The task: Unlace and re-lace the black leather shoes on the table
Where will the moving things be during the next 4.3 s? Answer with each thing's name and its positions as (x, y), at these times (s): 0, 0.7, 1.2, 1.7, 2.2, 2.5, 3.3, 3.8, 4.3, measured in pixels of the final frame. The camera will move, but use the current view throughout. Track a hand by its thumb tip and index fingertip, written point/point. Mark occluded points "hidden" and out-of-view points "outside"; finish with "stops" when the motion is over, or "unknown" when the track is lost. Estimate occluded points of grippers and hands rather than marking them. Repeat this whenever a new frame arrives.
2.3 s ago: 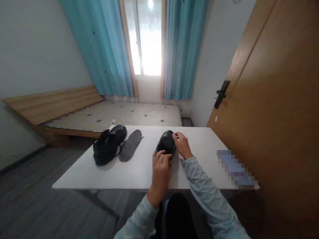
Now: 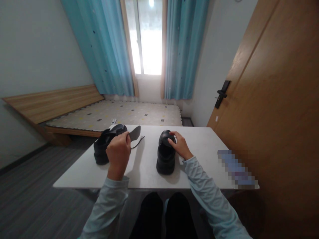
gray insole: (132, 135) (166, 145) (171, 153) (172, 160) (172, 163) (171, 163) (160, 170) (159, 180) (165, 174)
black leather shoe: (166, 153) (160, 157) (160, 157) (160, 157) (160, 157) (162, 163) (171, 156) (170, 144) (170, 146)
left hand: (128, 136)/(127, 133) (169, 163)/(173, 157) (185, 187)/(185, 176) (160, 134)/(161, 132) (161, 137)/(162, 134) (155, 138)/(157, 136) (160, 139)/(162, 138) (165, 143)/(169, 145) (166, 148)/(166, 151)
right hand: (169, 139)/(169, 134) (175, 133)/(174, 129) (175, 135)/(176, 130) (173, 137)/(173, 131) (170, 137)/(169, 134) (168, 140)/(168, 136) (170, 146)/(168, 141) (170, 139)/(168, 140) (170, 139)/(168, 139)

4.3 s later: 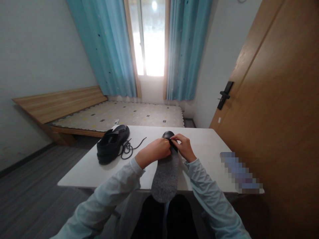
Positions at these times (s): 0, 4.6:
black leather shoe: (172, 147) (165, 156)

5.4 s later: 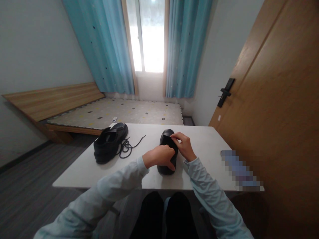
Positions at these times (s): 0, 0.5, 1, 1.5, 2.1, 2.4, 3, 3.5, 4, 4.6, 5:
left hand: (174, 170)/(171, 159) (171, 170)/(170, 158) (174, 163)/(174, 157) (145, 130)/(144, 129) (145, 136)/(145, 137) (156, 133)/(158, 133) (162, 139)/(162, 138) (162, 140)/(162, 139) (161, 138)/(162, 137) stops
right hand: (172, 138)/(170, 138) (173, 138)/(170, 138) (173, 140)/(170, 138) (173, 141)/(166, 137) (173, 142)/(165, 140) (171, 143)/(165, 144) (169, 140)/(168, 139) (165, 134)/(166, 138) unknown

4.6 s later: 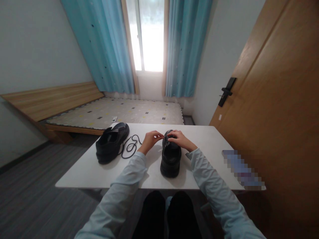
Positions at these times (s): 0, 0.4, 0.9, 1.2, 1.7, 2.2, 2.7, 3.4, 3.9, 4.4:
black shoelace: (131, 146) (133, 146) (133, 146) (133, 146) (139, 145) (142, 146) stops
left hand: (164, 137)/(164, 137) (165, 137)/(165, 135) (166, 136)/(168, 134) (167, 136)/(169, 135) (166, 135)/(168, 135) (168, 133)/(169, 134) (177, 131)/(178, 130) (178, 137)/(180, 137) (178, 137)/(180, 137) (178, 137)/(180, 134)
right hand: (168, 139)/(166, 137) (172, 137)/(166, 136) (169, 136)/(168, 137) (169, 135)/(168, 137) (182, 128)/(181, 130) (191, 124)/(191, 126) (178, 129)/(178, 130) (183, 137)/(181, 133) (182, 135)/(181, 135) (179, 139)/(181, 140)

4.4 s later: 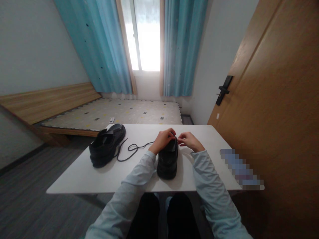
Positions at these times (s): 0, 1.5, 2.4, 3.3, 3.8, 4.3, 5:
black shoelace: (136, 147) (165, 139) (167, 138) (181, 131) (175, 130) (177, 138) (178, 141)
left hand: (174, 138)/(176, 135) (141, 131)/(140, 132) (151, 125)/(150, 121) (159, 127)/(159, 125) (149, 110)/(147, 112) (175, 125)/(175, 122) (181, 132)/(174, 133)
right hand: (176, 141)/(178, 141) (215, 126)/(216, 127) (216, 121)/(217, 124) (191, 120)/(193, 123) (180, 125)/(182, 127) (180, 125)/(181, 126) (177, 127)/(178, 129)

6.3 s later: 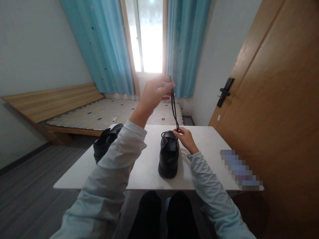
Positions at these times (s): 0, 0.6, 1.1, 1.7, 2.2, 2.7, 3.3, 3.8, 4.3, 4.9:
black shoelace: (175, 116) (173, 111) (172, 108) (164, 120) (155, 132) (154, 135) (151, 143) (137, 142) stops
left hand: (173, 84)/(170, 83) (173, 76)/(168, 80) (177, 63)/(171, 65) (172, 83)/(169, 83) (148, 116)/(147, 116) (138, 120)/(135, 117) (161, 139)/(162, 139) (161, 139)/(162, 139) (162, 139)/(164, 137) (163, 137)/(164, 136)
right hand: (173, 131)/(173, 132) (180, 124)/(178, 125) (166, 137)/(168, 129) (167, 137)/(168, 132) (173, 133)/(172, 129) (170, 134)/(171, 135) (166, 140)/(166, 139) (166, 139)/(165, 138) (165, 138)/(164, 139) (166, 139)/(166, 140)

